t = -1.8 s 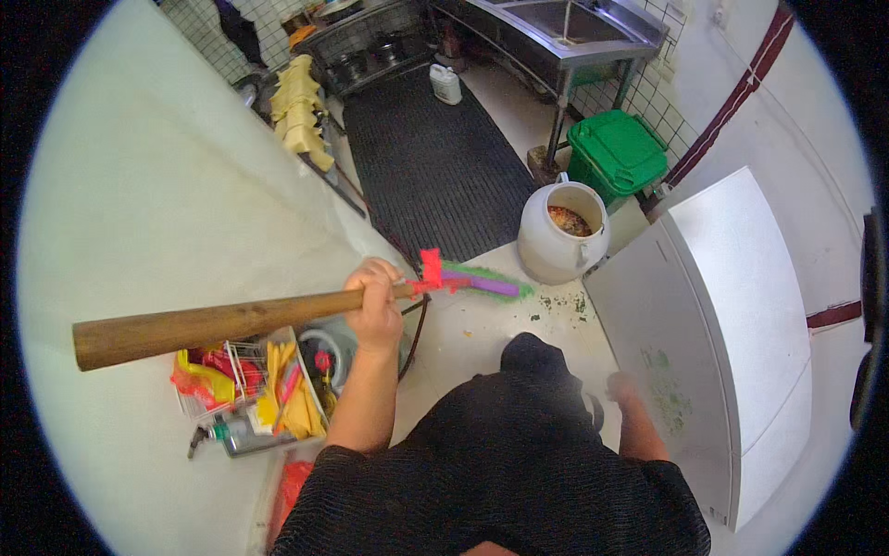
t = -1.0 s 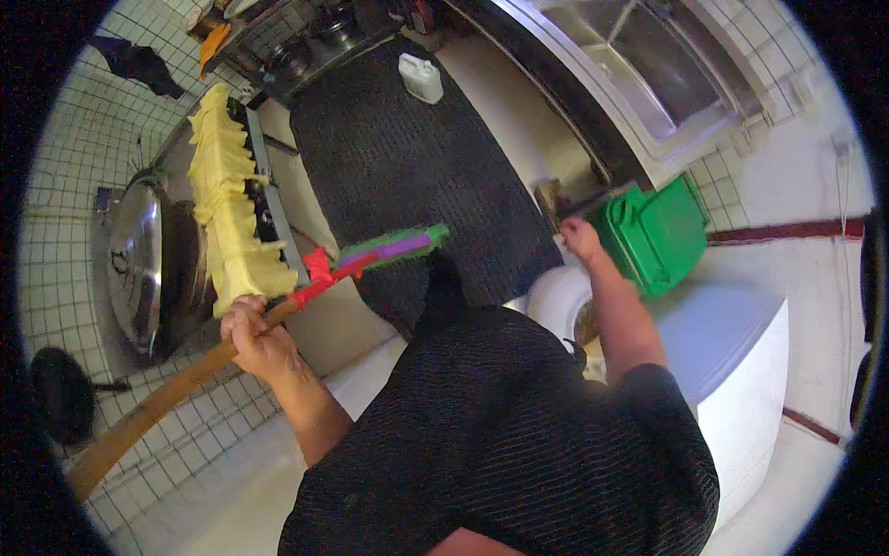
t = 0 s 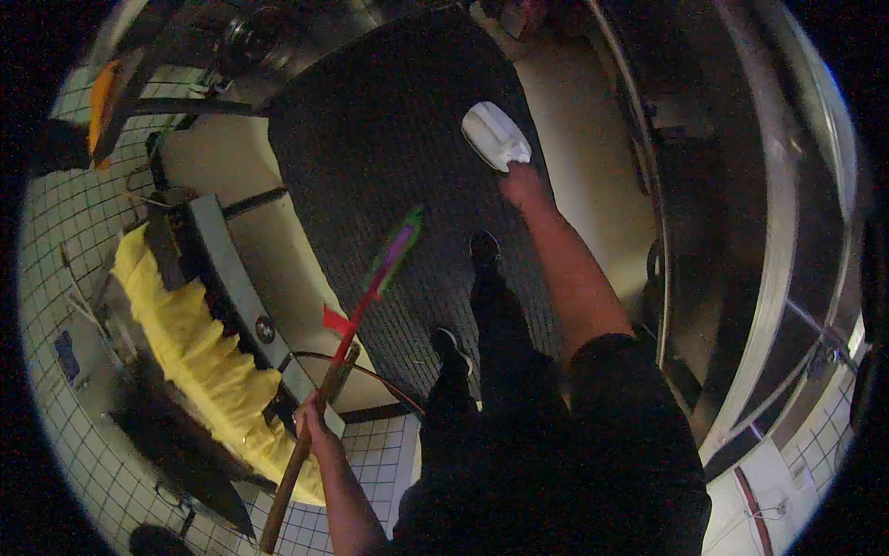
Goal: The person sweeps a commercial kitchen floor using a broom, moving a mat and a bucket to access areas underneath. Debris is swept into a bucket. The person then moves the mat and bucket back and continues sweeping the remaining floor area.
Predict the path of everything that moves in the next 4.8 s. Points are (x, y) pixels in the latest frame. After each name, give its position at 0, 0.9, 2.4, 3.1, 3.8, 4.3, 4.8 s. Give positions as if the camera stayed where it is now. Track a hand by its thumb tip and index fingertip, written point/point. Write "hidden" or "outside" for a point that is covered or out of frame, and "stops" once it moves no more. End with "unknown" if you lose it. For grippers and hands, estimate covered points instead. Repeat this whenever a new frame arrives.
broom with wooden handle and green bristles: (340, 354) (343, 340) (340, 382) (403, 405) (474, 154) (463, 286) (479, 316)
white plastic pump jug: (495, 136) (545, 263) (610, 360) (611, 350) stops
left hand: (309, 407)/(314, 401) (290, 397)/(294, 393) (306, 416)/(312, 412) (403, 491)/(395, 470) (516, 283)/(509, 269) (493, 429)/(494, 420) (503, 451)/(501, 449)
right hand: (505, 181)/(511, 167) (571, 298)/(577, 284) (612, 388)/(622, 379) (388, 344)/(393, 352) (459, 154)/(460, 162) (458, 282)/(455, 298) (470, 318)/(472, 317)

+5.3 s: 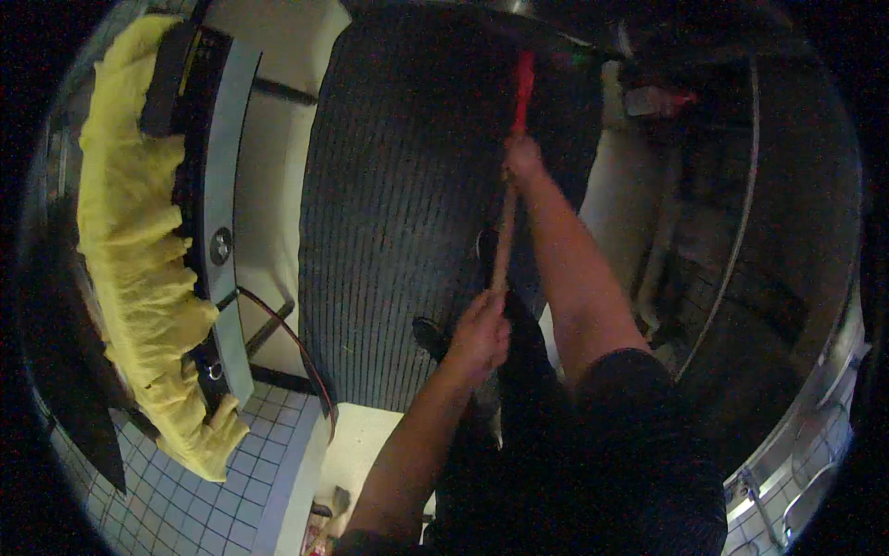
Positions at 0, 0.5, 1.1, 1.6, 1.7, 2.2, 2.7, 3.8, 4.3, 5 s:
broom with wooden handle and green bristles: (517, 156) (422, 351) (397, 261) (388, 181) (376, 184) (395, 405) (444, 234) (430, 405) (538, 279) (480, 302)
left hand: (490, 327)/(490, 314) (439, 506)/(432, 495) (420, 412)/(432, 412) (417, 376)/(430, 379) (403, 353)/(421, 356) (442, 546)/(440, 548) (445, 394)/(448, 396) (397, 522)/(392, 520) (474, 424)/(474, 434) (436, 459)/(438, 462)
right hand: (505, 143)/(507, 143) (411, 385)/(421, 346) (392, 266)/(396, 245) (386, 204)/(392, 185) (380, 192)/(386, 170) (395, 427)/(394, 416) (434, 242)/(439, 234) (419, 397)/(423, 389) (516, 276)/(523, 268) (463, 309)/(474, 295)

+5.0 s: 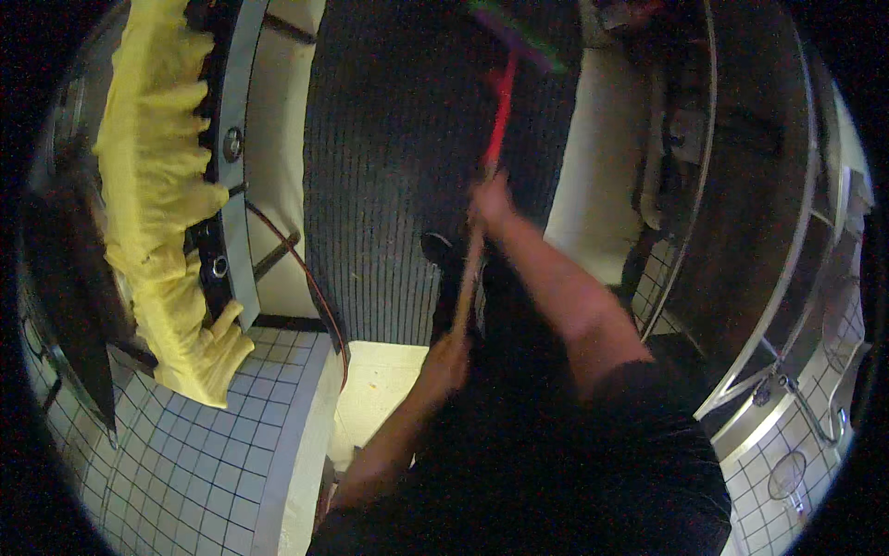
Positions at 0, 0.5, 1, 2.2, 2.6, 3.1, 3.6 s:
broom with wooden handle and green bristles: (490, 170) (404, 347) (370, 92) (369, 10) (354, 46) (362, 280) (373, 161)
left hand: (460, 341)/(463, 348) (418, 503)/(416, 496) (401, 277)/(412, 268) (650, 437)/(652, 475) (693, 448)/(691, 459) (665, 437)/(675, 462) (657, 438)/(666, 468)
right hand: (474, 189)/(483, 179) (396, 384)/(406, 358) (391, 117)/(398, 119) outside outside (373, 234)/(370, 218) (374, 95)/(370, 79)

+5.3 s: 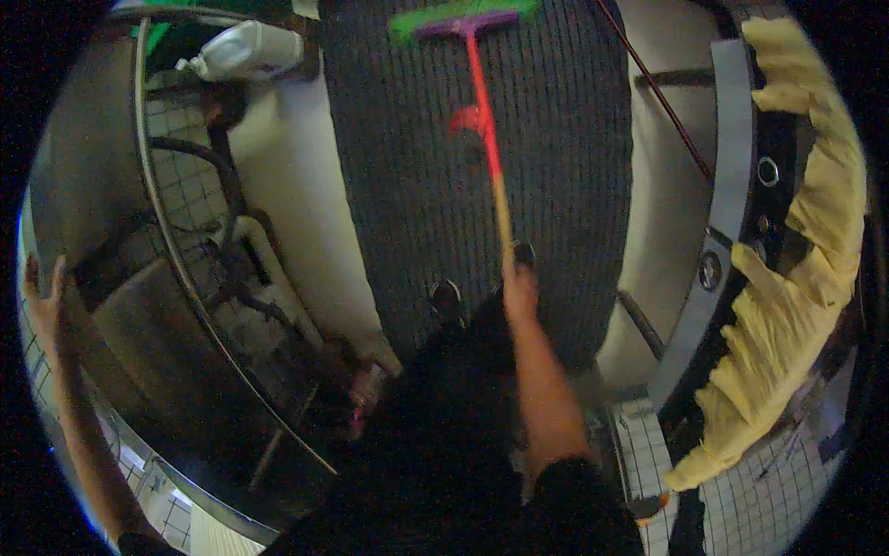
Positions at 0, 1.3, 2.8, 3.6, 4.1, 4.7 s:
broom with wooden handle and green bristles: (496, 177) (437, 202) (379, 31) (537, 192) (542, 31) (562, 105)
right hand: (510, 263)/(517, 276) (456, 292)/(465, 305) (364, 100)/(366, 116) (553, 300)/(563, 326) (574, 135)/(569, 159) (577, 195)/(582, 214)

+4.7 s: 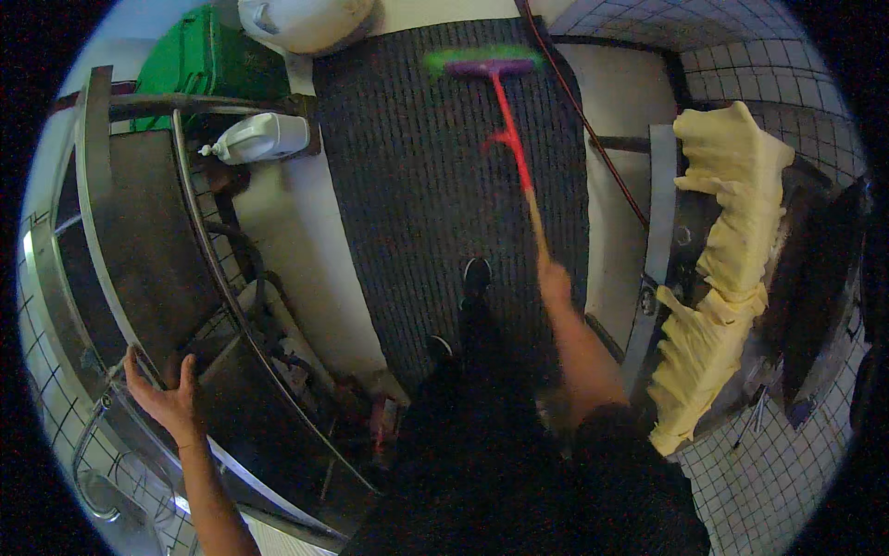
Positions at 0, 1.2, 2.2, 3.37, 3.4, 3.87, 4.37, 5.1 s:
broom with wooden handle and green bristles: (528, 190) (505, 59) outside outside outside outside outside outside
white round food-waste bucket: (308, 19) (308, 19) (308, 19) (319, 17) (320, 17) (324, 25) (323, 7) outside
left hand: (180, 356)/(129, 348) (201, 361)/(139, 349) (229, 106)/(212, 111) (284, 38)/(262, 47) (285, 39)/(263, 47) (287, 40)/(281, 46) (305, 4)/(303, 9) outside
right hand: (541, 260)/(545, 272) (516, 117)/(519, 139) outside outside outside outside outside outside

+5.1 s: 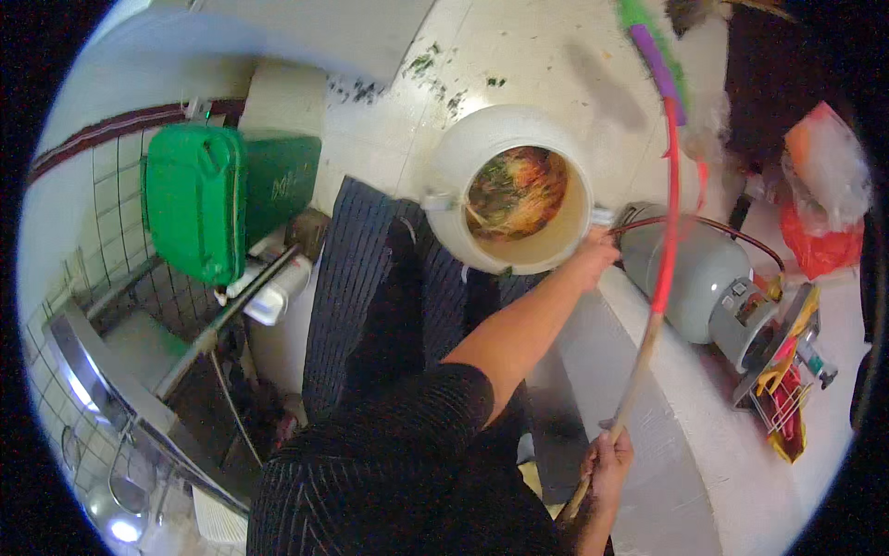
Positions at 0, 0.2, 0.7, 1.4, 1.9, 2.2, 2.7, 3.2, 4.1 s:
broom with wooden handle and green bristles: (660, 299) (666, 296) (483, 396) (618, 110) (574, 162) (569, 157) hidden hidden hidden
white round food-waste bucket: (511, 189) (547, 188) stops
left hand: (615, 260)/(613, 237) (547, 333)/(554, 305) (307, 363)/(297, 348) (400, 420)/(393, 411) (416, 459)/(407, 448) (427, 460)/(423, 449) (411, 475)/(407, 468) (444, 471)/(445, 466) (400, 500)/(408, 494)
right hand: (605, 428)/(602, 427) (613, 440)/(609, 434) (570, 520)/(577, 512) (628, 146)/(633, 157) (575, 204)/(571, 209) (600, 171)/(631, 159) (352, 384)/(343, 343) (331, 364)/(323, 352) (335, 480)/(338, 477)

